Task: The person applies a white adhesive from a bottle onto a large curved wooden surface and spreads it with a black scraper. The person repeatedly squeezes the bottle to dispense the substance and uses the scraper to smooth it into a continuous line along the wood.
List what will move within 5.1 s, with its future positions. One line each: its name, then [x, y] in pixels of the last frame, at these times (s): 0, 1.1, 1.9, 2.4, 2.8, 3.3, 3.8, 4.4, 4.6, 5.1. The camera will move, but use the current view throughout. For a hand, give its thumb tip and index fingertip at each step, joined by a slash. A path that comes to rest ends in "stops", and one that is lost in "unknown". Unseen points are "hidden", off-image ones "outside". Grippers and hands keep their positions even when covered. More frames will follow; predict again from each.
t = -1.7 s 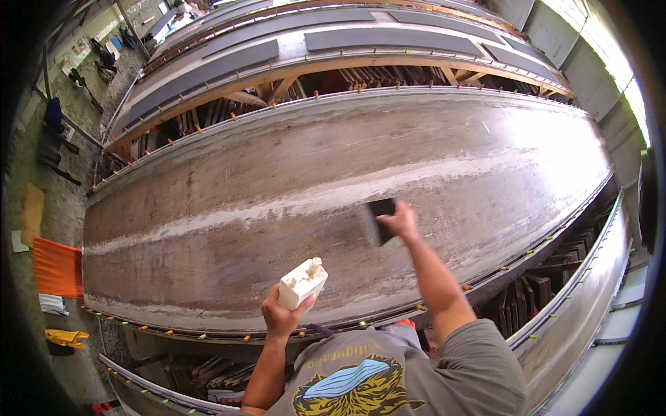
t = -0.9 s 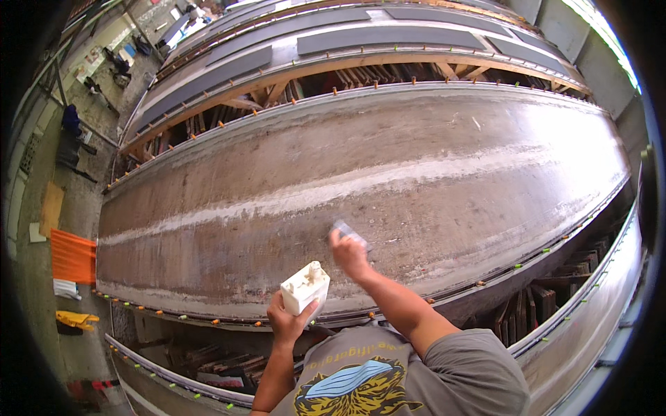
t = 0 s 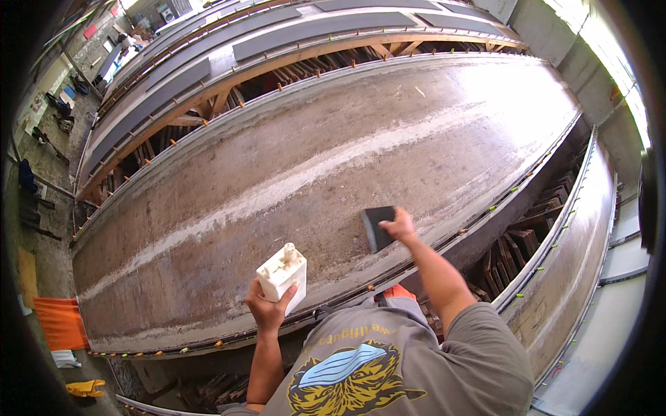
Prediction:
white plastic adhesive bottle: [283, 278] [393, 216] [424, 190] [408, 197] [407, 202] [375, 172] [360, 166] [310, 237] [295, 246] [287, 258]
black scraper: [379, 228] [452, 204] [464, 204] [461, 205] [461, 205] [462, 205] [459, 200] [368, 227] [321, 236] [413, 195]
left hand: [293, 283]/[275, 272] [397, 231]/[377, 209] [429, 204]/[416, 185] [407, 208]/[405, 192] [404, 209]/[406, 196] [375, 181]/[371, 166] [363, 172]/[345, 158] [317, 242]/[297, 231] [303, 251]/[283, 241] [296, 264]/[276, 252]
right hand: [375, 224]/[381, 215] [454, 200]/[459, 194] [466, 202]/[470, 198] [463, 202]/[468, 199] [463, 202]/[468, 199] [464, 202]/[469, 199] [459, 200]/[468, 195] [360, 234]/[362, 223] [335, 244]/[335, 234] [414, 206]/[418, 193]

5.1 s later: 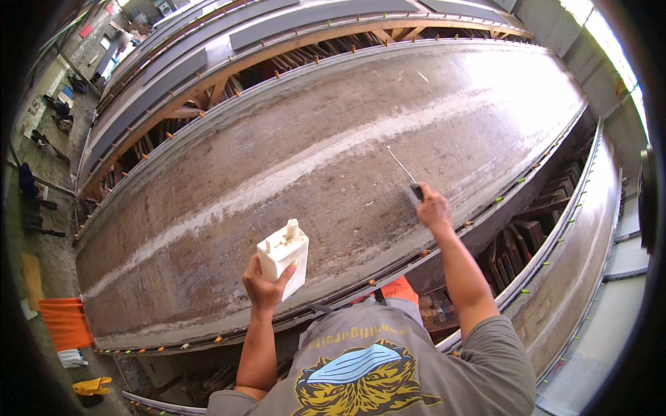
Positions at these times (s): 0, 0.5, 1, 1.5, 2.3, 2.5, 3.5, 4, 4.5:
white plastic adhesive bottle: [284, 259] [280, 265] [300, 259] [297, 258] [303, 252] [296, 254] [289, 263] [271, 269] [280, 282]
black scraper: [417, 192] [371, 210] [402, 166] [315, 205] [393, 149] [320, 211] [343, 195] [333, 222] [357, 192]
left hand: [293, 265]/[272, 252] [289, 272]/[269, 260] [307, 268]/[286, 256] [307, 267]/[286, 256] [312, 261]/[290, 252] [307, 262]/[287, 252] [297, 274]/[278, 264] [282, 279]/[261, 268] [292, 290]/[273, 282]
right hand: [418, 204]/[422, 190] [362, 226]/[361, 212] [407, 175]/[402, 167] [318, 216]/[317, 204] [397, 159]/[397, 158] [328, 214]/[330, 213] [347, 190]/[356, 184] [333, 217]/[343, 209] [353, 187]/[364, 182]

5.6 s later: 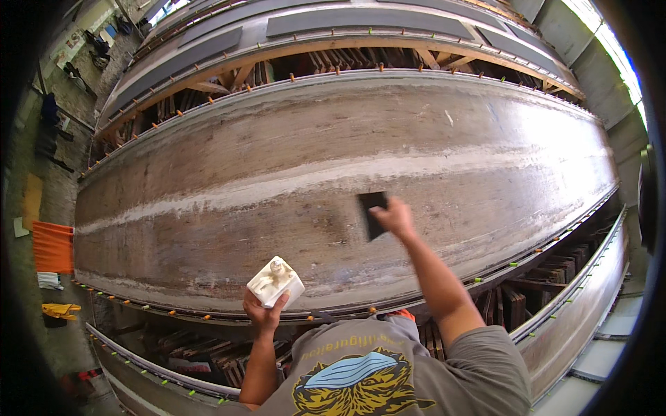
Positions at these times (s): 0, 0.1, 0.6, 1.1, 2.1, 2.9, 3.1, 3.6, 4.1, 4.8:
white plastic adhesive bottle: [276, 284] [290, 285] [335, 300] [319, 301] [426, 246] [429, 254] [426, 253] [428, 247] [412, 186] [398, 238]
black scraper: [374, 214] [343, 223] [445, 177] [319, 268] [473, 225] [495, 224] [495, 223] [494, 224] [494, 224] [464, 223]
left hand: [287, 293]/[267, 280] [301, 294]/[279, 280] [349, 310]/[325, 297] [332, 315]/[309, 299] [425, 259]/[415, 237] [427, 263]/[431, 246] [424, 262]/[430, 245] [425, 256]/[430, 242] [411, 199]/[407, 180] [403, 249]/[388, 230]
right hand: [375, 208]/[388, 205] [349, 216]/[362, 211] [443, 186]/[450, 180] [336, 274]/[335, 263] [475, 236]/[475, 229] [495, 230]/[500, 226] [494, 230]/[499, 227] [494, 231]/[498, 228] [493, 231]/[498, 226] [469, 236]/[470, 230]

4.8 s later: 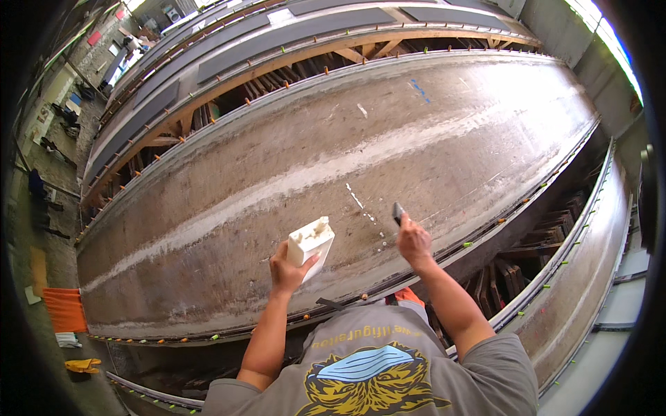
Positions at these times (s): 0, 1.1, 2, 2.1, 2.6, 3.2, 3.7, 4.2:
white plastic adhesive bottle: [310, 246] [257, 289] [249, 289] [251, 288] [269, 286] [263, 297] [292, 280] [337, 263]
black scraper: [399, 214] [355, 240] [289, 221] [297, 221] [358, 203] [400, 190] [305, 219] [369, 193]
left hand: [317, 256]/[298, 241] [262, 299]/[247, 286] [258, 299]/[244, 290] [260, 298]/[245, 289] [278, 294]/[260, 285] [272, 304]/[256, 294] [302, 291]/[282, 281] [349, 272]/[330, 263]
right hand: [406, 226]/[408, 219] [351, 250]/[354, 241] [291, 214]/[300, 207] [300, 213]/[311, 207] [345, 214]/[345, 203] [396, 186]/[402, 182] [306, 216]/[312, 207] [372, 186]/[378, 180]

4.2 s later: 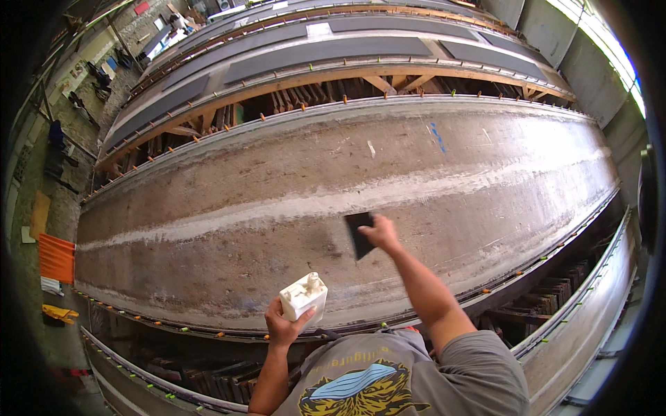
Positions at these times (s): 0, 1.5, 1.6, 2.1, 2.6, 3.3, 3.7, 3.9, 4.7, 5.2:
white plastic adhesive bottle: [304, 298] [263, 316] [264, 316] [295, 299] [367, 283] [430, 260] [426, 256] [424, 255] [423, 248] [404, 198]
black scraper: [360, 234] [309, 287] [319, 284] [337, 285] [466, 266] [485, 268] stops
left hand: [313, 310]/[298, 297] [272, 326]/[257, 316] [271, 326]/[257, 316] [299, 311]/[284, 296] [369, 297]/[354, 274] [433, 275]/[428, 255] [429, 268]/[425, 250] [425, 264]/[425, 250] [423, 257]/[424, 242] [408, 210]/[400, 190]
right hand: [364, 227]/[373, 222] [313, 284]/[325, 271] [318, 281]/[331, 269] [336, 284]/[349, 273] [467, 265]/[475, 259] [487, 267]/[494, 267] stops

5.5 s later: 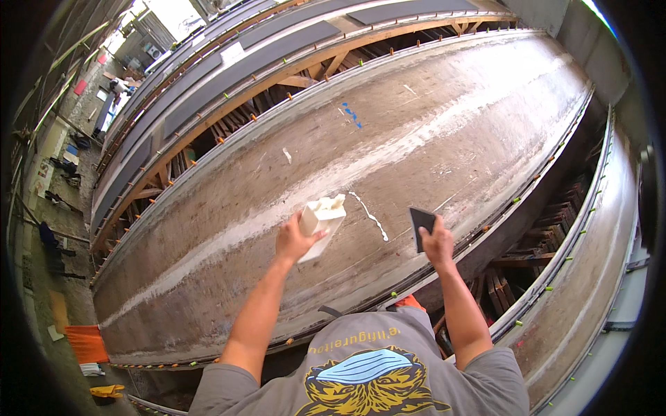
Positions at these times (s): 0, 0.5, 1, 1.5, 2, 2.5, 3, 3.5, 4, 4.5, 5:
white plastic adhesive bottle: [322, 224] [269, 301] [248, 302] [256, 306] [267, 307] [285, 295] [263, 289] [255, 309] [243, 315] [256, 308] [262, 303]
black scraper: [423, 228] [329, 259] [391, 240] [305, 282] [307, 275] [370, 200] [342, 211] [296, 250] [270, 260] [350, 210] [273, 258]
left hand: [325, 232]/[307, 217] [275, 308]/[261, 297] [253, 310]/[241, 298] [261, 315]/[249, 301] [271, 317]/[257, 302] [293, 305]/[277, 293] [272, 297]/[254, 284] [264, 319]/[248, 306] [250, 325]/[237, 311] [265, 317]/[251, 305] [270, 312]/[254, 297]
right hand: [423, 229]/[434, 220] [319, 269]/[316, 257] [393, 235]/[401, 228] [303, 288]/[302, 281] [304, 285]/[304, 278] [356, 202]/[360, 193] [339, 206]/[349, 199] [291, 259]/[287, 252] [272, 268]/[274, 265] [348, 204]/[357, 199] [281, 262]/[284, 260]

